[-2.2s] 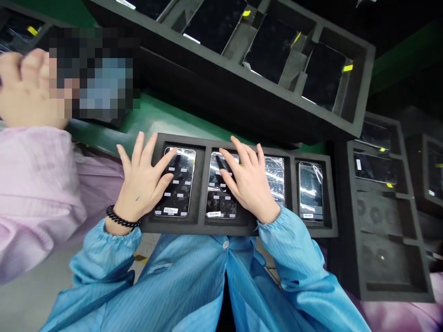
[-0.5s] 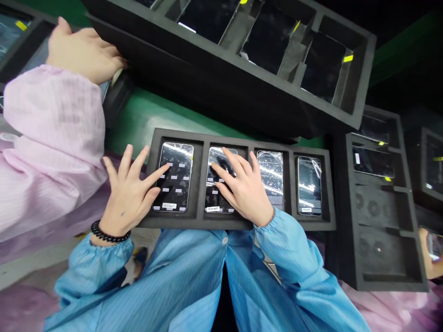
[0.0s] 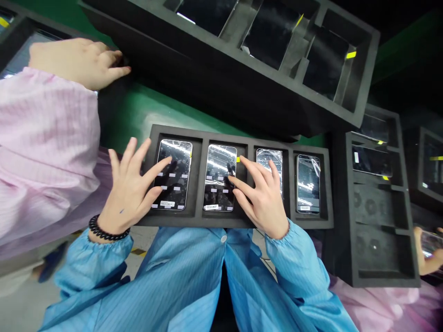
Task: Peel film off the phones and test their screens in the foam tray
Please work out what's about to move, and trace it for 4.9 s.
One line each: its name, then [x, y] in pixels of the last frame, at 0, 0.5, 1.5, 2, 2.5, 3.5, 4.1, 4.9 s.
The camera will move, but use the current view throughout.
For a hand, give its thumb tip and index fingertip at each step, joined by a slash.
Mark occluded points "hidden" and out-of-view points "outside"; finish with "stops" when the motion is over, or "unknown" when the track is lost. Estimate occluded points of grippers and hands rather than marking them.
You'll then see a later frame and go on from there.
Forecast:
left hand: [160, 182]/[173, 157] [155, 183]/[166, 159] [173, 203]/[183, 173] [151, 218]/[166, 188] [163, 219]/[174, 187] [134, 246]/[152, 211] [145, 245]/[164, 208] [163, 249]/[182, 208]
right hand: [233, 187]/[228, 179] [219, 179]/[216, 166] [228, 188]/[224, 180] [215, 191]/[210, 178] [225, 202]/[218, 192] [220, 203]/[214, 190] [220, 221]/[211, 209] [236, 215]/[226, 206]

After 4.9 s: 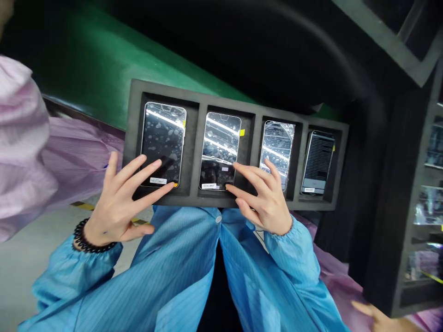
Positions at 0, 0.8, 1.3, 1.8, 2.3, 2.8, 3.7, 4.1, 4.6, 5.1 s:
left hand: [153, 229]/[173, 186] [129, 223]/[160, 178] [147, 134]/[168, 109] [179, 132]/[189, 113] [182, 133]/[191, 115] [179, 134]/[188, 115] [148, 129]/[154, 113] [152, 132]/[155, 110] [157, 134]/[161, 107] [157, 147]/[156, 119]
right hand: [237, 195]/[226, 185] [237, 184]/[228, 168] [234, 133]/[230, 125] [216, 129]/[212, 119] [211, 129]/[208, 120] [212, 129]/[209, 118] [242, 133]/[239, 124] [242, 134]/[238, 124] [239, 140]/[238, 130] [238, 149]/[236, 138]

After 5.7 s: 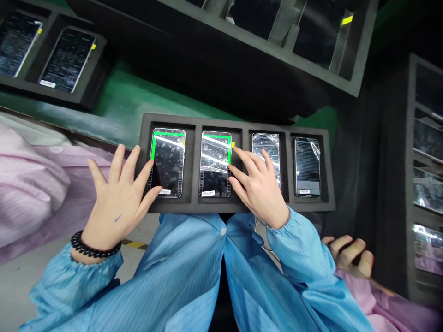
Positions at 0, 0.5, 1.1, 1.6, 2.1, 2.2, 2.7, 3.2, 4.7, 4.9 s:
left hand: [157, 184]/[153, 162] [155, 204]/[152, 178] [152, 218]/[153, 188] [152, 221]/[149, 195] [151, 221]/[155, 192] [150, 220]/[155, 193] [162, 221]/[168, 193] [173, 221]/[177, 194] [169, 227]/[178, 196] [152, 224]/[161, 196]
right hand: [229, 176]/[228, 167] [229, 193]/[227, 184] [228, 204]/[227, 196] [229, 205]/[227, 197] [229, 205]/[226, 198] [229, 205]/[226, 198] [221, 207]/[218, 196] [213, 207]/[210, 197] [229, 204]/[225, 198] [229, 203]/[225, 197]

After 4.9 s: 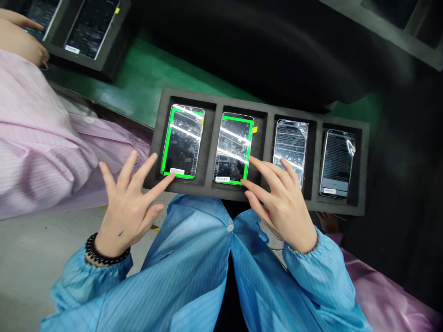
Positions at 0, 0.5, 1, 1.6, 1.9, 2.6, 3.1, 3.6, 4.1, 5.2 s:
left hand: [165, 200]/[177, 173] [166, 197]/[173, 168] [187, 205]/[195, 174] [187, 207]/[196, 174] [188, 206]/[197, 173] [188, 172]/[199, 151] [194, 141]/[202, 126] [199, 126]/[206, 114] [189, 124]/[197, 99] [165, 145]/[170, 114]
right hand: [247, 191]/[242, 184] [246, 190]/[241, 183] [228, 194]/[222, 183] [220, 187]/[215, 180] [220, 188]/[215, 182] [224, 165]/[219, 156] [227, 141]/[222, 133] [229, 122]/[225, 118] [238, 122]/[232, 109] [246, 143]/[244, 131]

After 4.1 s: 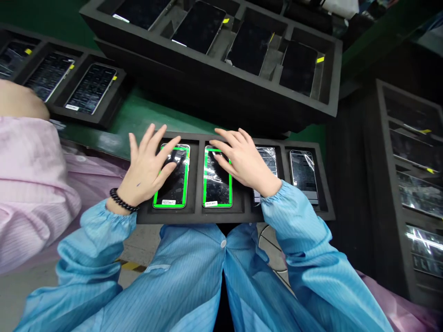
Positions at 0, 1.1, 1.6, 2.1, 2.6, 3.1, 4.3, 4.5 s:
left hand: [175, 162]/[181, 140] [155, 182]/[159, 154] [155, 182]/[159, 154] [153, 179]/[151, 152] [156, 178]/[148, 151] [156, 178]/[149, 152] [157, 179]/[147, 150] [151, 179]/[146, 150]
right hand: [216, 156]/[210, 145] [225, 171]/[223, 160] [213, 199]/[211, 188] [204, 218]/[203, 209] [208, 159]/[207, 150] [210, 171]/[209, 160] [230, 216]/[228, 211] [230, 208]/[229, 208]

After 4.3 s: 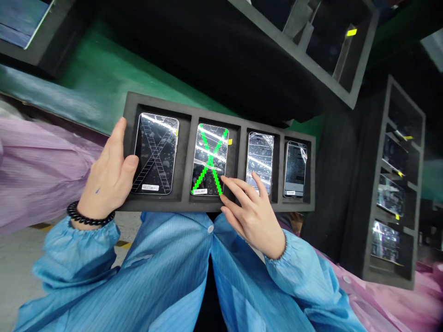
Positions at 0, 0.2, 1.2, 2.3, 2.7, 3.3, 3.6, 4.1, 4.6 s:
left hand: [136, 159]/[121, 119] [126, 158]/[119, 119] [102, 150]/[106, 118] [99, 148]/[103, 115] [70, 150]/[97, 116] [79, 146]/[100, 117] [83, 146]/[99, 117] [89, 145]/[99, 116] [89, 145]/[102, 117]
right hand: [222, 206]/[219, 199] [224, 199]/[222, 196] [167, 138]/[171, 134] [126, 200]/[136, 188] [123, 208]/[131, 195] [142, 121]/[143, 112] [143, 131]/[144, 120] [148, 157]/[152, 145] [156, 186]/[158, 172]

